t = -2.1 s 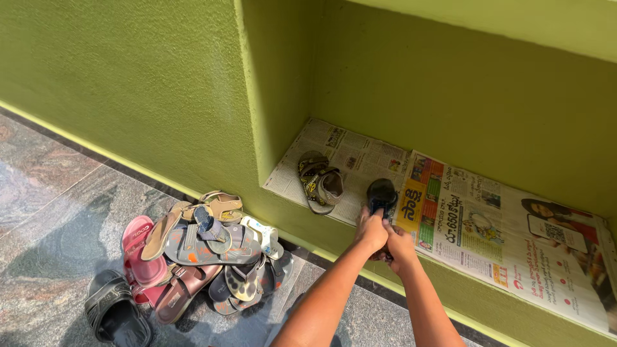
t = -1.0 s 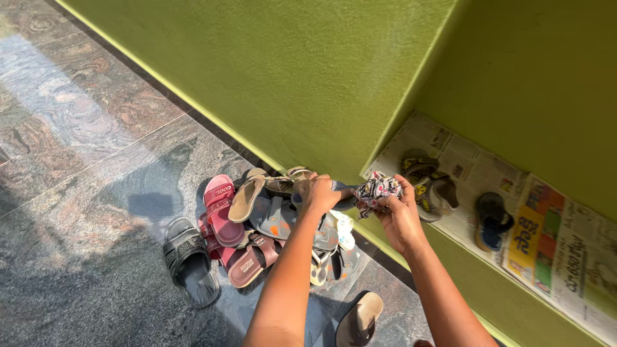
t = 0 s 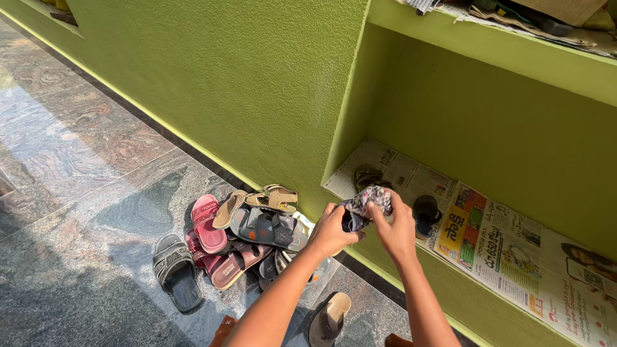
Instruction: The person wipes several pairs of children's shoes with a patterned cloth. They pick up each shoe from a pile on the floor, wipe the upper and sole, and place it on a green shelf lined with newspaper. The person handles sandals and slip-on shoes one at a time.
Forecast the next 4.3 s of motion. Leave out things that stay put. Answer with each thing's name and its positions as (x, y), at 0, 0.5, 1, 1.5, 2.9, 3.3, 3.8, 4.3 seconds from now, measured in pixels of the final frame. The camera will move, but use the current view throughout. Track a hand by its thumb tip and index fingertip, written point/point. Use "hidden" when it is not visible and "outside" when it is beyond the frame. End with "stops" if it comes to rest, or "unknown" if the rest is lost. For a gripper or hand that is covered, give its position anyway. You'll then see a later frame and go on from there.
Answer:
patterned cloth: (370, 200) (360, 220) (358, 211) (385, 195) (367, 209) (360, 219) (338, 229) (403, 211)
blue flip-flop with yellowish sole: (351, 218) (350, 197) (351, 195) (361, 214) (365, 207) (359, 200) (342, 185) (386, 206)
left hand: (362, 238)/(347, 214) (347, 225)/(339, 202) (342, 225)/(341, 203) (346, 237)/(353, 215) (349, 200)/(370, 210) (344, 204)/(353, 204) (332, 191)/(341, 189) (372, 215)/(373, 205)
right hand: (374, 208)/(385, 193) (358, 228)/(364, 208) (357, 230)/(360, 207) (386, 212)/(397, 189) (364, 212)/(372, 198) (361, 224)/(363, 205) (337, 239)/(342, 219) (397, 202)/(402, 202)

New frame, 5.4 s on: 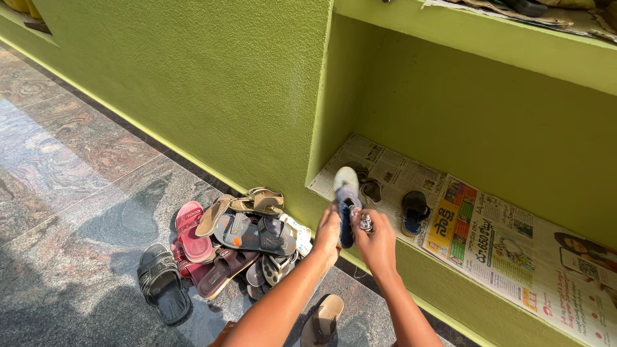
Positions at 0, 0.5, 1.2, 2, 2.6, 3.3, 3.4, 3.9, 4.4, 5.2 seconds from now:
patterned cloth: (364, 223) (330, 235) (389, 218) (370, 211) (327, 239) (378, 235) (374, 226) (365, 220) (379, 213) (391, 237)
blue flip-flop with yellowish sole: (346, 202) (318, 191) (358, 216) (345, 219) (319, 193) (372, 228) (366, 220) (339, 212) (344, 223) (390, 189)
left hand: (336, 208)/(345, 203) (310, 198)/(315, 193) (355, 246)/(342, 211) (347, 236)/(322, 219) (313, 191)/(306, 200) (360, 234)/(354, 216) (360, 233)/(349, 208) (345, 229)/(347, 202) (348, 244)/(357, 218) (364, 231)/(385, 208)
right hand: (356, 221)/(362, 217) (321, 237)/(331, 225) (381, 213)/(386, 213) (363, 208)/(373, 207) (319, 241)/(328, 231) (390, 208)/(373, 212) (384, 209)/(365, 213) (360, 211)/(362, 213) (380, 202)/(381, 206) (385, 228)/(393, 225)

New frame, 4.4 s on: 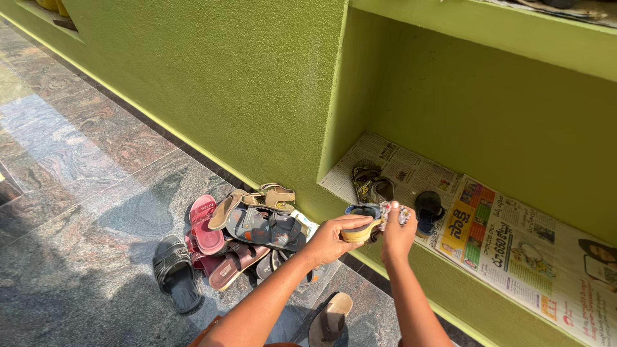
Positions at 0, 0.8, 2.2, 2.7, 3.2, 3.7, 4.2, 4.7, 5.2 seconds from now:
patterned cloth: (393, 215) (405, 240) (305, 240) (350, 200) (352, 235) (393, 194) (352, 183) (332, 230) (365, 204)
blue flip-flop with yellowish sole: (361, 224) (389, 196) (452, 221) stops
grey strap sandal with orange marks: (266, 229) (266, 229) (267, 229) (291, 193) (313, 205) (293, 188) (307, 201) (316, 187) (340, 207)
left hand: (361, 245)/(370, 219) (377, 233)/(399, 210) (299, 217)/(296, 244) (310, 163)/(302, 160) (318, 201)/(336, 211) (286, 177)/(312, 181) (293, 185)/(330, 196) (323, 194)/(329, 195) (328, 200)/(349, 205)
right hand: (395, 204)/(396, 208) (399, 230)/(408, 227) (295, 239)/(310, 233) (331, 206)/(331, 207) (332, 245)/(351, 222) (410, 179)/(394, 183) (361, 184)/(361, 176) (320, 246)/(338, 227) (378, 199)/(373, 191)

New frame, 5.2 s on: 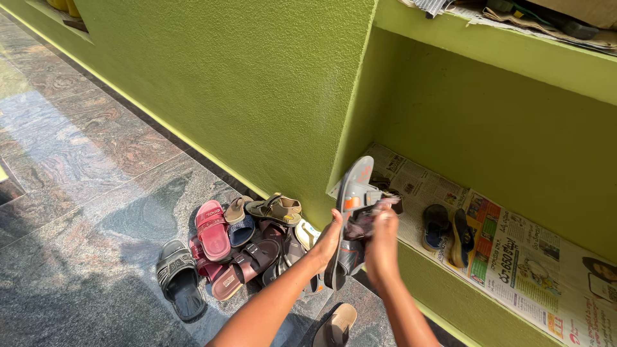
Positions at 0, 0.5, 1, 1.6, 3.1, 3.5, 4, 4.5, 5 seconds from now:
patterned cloth: (371, 216) (370, 226) (368, 236) (375, 215) (342, 234) (388, 216) (370, 217) (360, 213) (352, 209)
grey strap sandal with orange marks: (351, 220) (354, 222) (354, 234) (349, 235) (332, 238) (324, 255) (351, 268) (344, 253) (336, 256)
left hand: (335, 211)/(354, 216) (341, 217)/(354, 222) (348, 221)/(361, 230) (352, 226)/(352, 221) (321, 263)/(330, 228) (318, 272)/(333, 239) (342, 257)/(338, 241) (340, 237)/(336, 231) (327, 239)/(328, 225)
right hand: (385, 211)/(380, 203) (352, 238)/(353, 226) (355, 237)/(372, 233) (375, 227)/(388, 216) (340, 257)/(327, 245) (383, 219)/(384, 209) (367, 222)/(374, 209) (361, 217)/(365, 203) (355, 220)/(356, 200)

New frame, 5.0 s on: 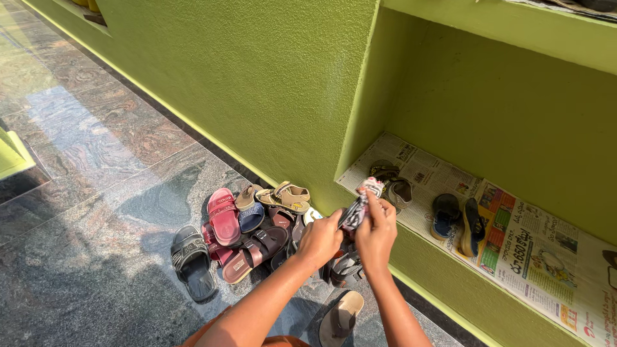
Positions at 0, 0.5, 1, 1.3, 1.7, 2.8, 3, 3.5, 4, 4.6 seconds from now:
patterned cloth: (362, 200) (373, 219) (357, 220) (369, 212) (356, 218) (383, 245) (378, 239) (365, 221) (373, 215) (382, 213)
grey strap sandal with orange marks: (347, 249) (351, 244) (354, 238) (354, 238) (357, 244) (371, 240) (355, 247) (352, 243) (354, 247) (344, 243)
left hand: (338, 231)/(339, 218) (347, 240)/(353, 219) (347, 230)/(345, 210) (358, 227)/(359, 208) (345, 224)/(357, 212) (375, 239)/(373, 227) (362, 231)/(358, 226) (345, 209)/(343, 209) (337, 208)/(342, 209) (357, 246)/(348, 217)
right hand: (366, 212)/(366, 191) (383, 206)/(377, 209) (362, 224)/(371, 220) (376, 212)/(380, 203) (357, 233)/(357, 212) (350, 261)/(359, 245) (341, 273)/(347, 255) (365, 215)/(374, 210) (365, 215)/(367, 208) (372, 207)/(374, 207)

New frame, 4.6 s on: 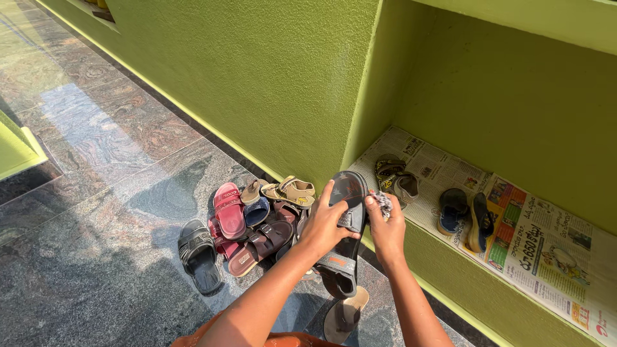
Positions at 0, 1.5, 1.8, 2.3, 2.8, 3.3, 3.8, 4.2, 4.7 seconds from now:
patterned cloth: (382, 204) (356, 230) (367, 198) (367, 200) (367, 227) (385, 220) (409, 209) (426, 197) (398, 208)
grey strap sandal with orange marks: (343, 234) (336, 209) (353, 212) (356, 213) (342, 210) (358, 222) (362, 221) (354, 209) (364, 209)
left hand: (356, 237)/(347, 208) (340, 203)/(332, 191) (348, 208)/(345, 196) (352, 209)/(347, 200) (345, 204)/(333, 191) (355, 210)/(339, 182) (343, 193)/(356, 199) (331, 187)/(342, 193) (348, 194)/(345, 199)
right hand: (371, 198)/(374, 198) (366, 241)/(358, 220) (361, 199)/(370, 191) (362, 202)/(367, 193) (365, 229)/(370, 221) (365, 222)/(377, 211) (384, 205)/(410, 198) (411, 204)/(434, 188) (414, 205)/(414, 206)

